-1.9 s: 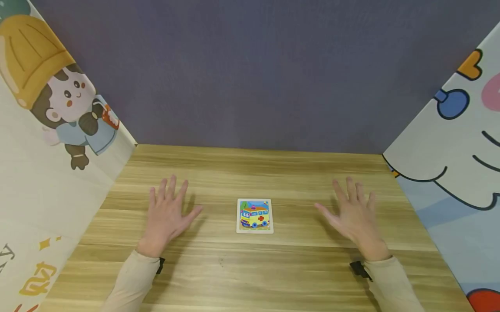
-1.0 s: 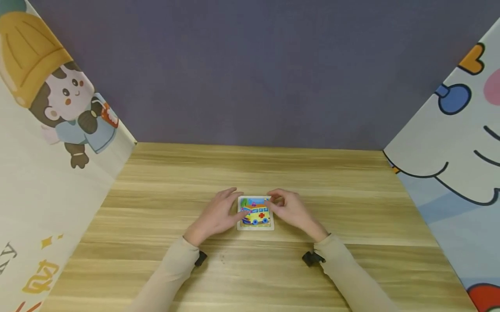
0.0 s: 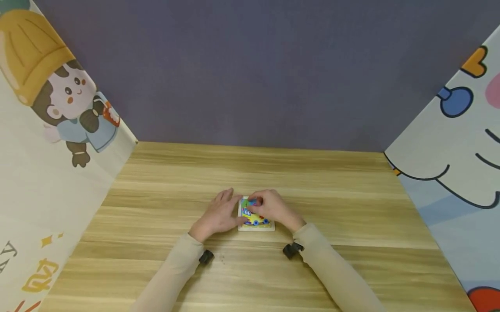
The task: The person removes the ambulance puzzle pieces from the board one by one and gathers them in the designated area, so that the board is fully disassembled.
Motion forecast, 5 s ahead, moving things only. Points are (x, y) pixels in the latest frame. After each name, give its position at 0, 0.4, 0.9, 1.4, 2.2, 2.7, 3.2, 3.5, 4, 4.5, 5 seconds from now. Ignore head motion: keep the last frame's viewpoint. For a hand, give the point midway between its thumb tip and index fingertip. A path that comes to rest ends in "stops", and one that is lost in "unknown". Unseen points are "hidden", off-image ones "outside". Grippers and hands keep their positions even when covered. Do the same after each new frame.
green tree puzzle piece: (245, 203) (245, 203) (245, 203) (245, 203) (245, 203) (246, 203) (246, 202) (247, 203) (247, 201) (260, 198) (278, 194)
right hand: (248, 206) (245, 207) (246, 207) (247, 209) (246, 206) (247, 205) (250, 204) (250, 203) (252, 199) (266, 195) (285, 191)

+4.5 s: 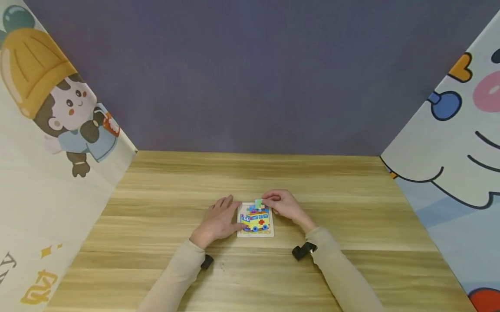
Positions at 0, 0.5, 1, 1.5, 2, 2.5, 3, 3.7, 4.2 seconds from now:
green tree puzzle piece: (259, 204) (277, 200) (293, 195) (302, 189) stops
right hand: (264, 201) (283, 196) (300, 191) (309, 187) (309, 186) (306, 189) (306, 188) (301, 190) (286, 196)

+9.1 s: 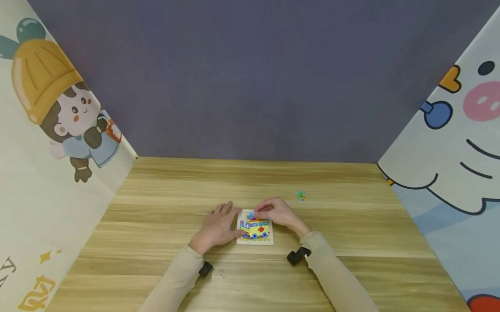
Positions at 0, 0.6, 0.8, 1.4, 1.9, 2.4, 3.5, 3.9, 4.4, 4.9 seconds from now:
blue puzzle piece with red siren: (252, 216) (252, 216) (252, 215) (251, 217) (251, 216) (255, 213) (281, 205) (297, 197) (311, 193) (313, 194)
right hand: (256, 215) (256, 216) (256, 216) (256, 215) (256, 216) (259, 211) (287, 202) (303, 195) (318, 192) (321, 193)

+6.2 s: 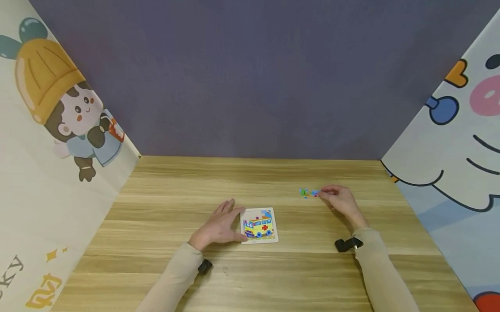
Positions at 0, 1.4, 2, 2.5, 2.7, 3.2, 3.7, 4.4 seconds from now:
right hand: (323, 192) (277, 206) (265, 210) (263, 212) (263, 213) (262, 214) (264, 214) (267, 219)

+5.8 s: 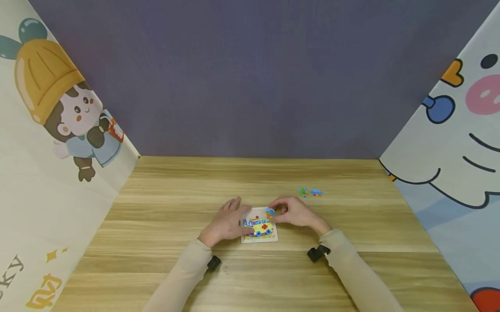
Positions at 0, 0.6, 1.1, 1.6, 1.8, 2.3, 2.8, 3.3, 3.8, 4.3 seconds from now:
blue and orange corner puzzle piece: (270, 212) (283, 208) (297, 202) (313, 196) (320, 194) (329, 192) stops
right hand: (271, 217) (284, 212) (299, 206) (315, 199) (322, 196) (331, 194) (330, 194) (328, 194) (300, 201) (270, 214)

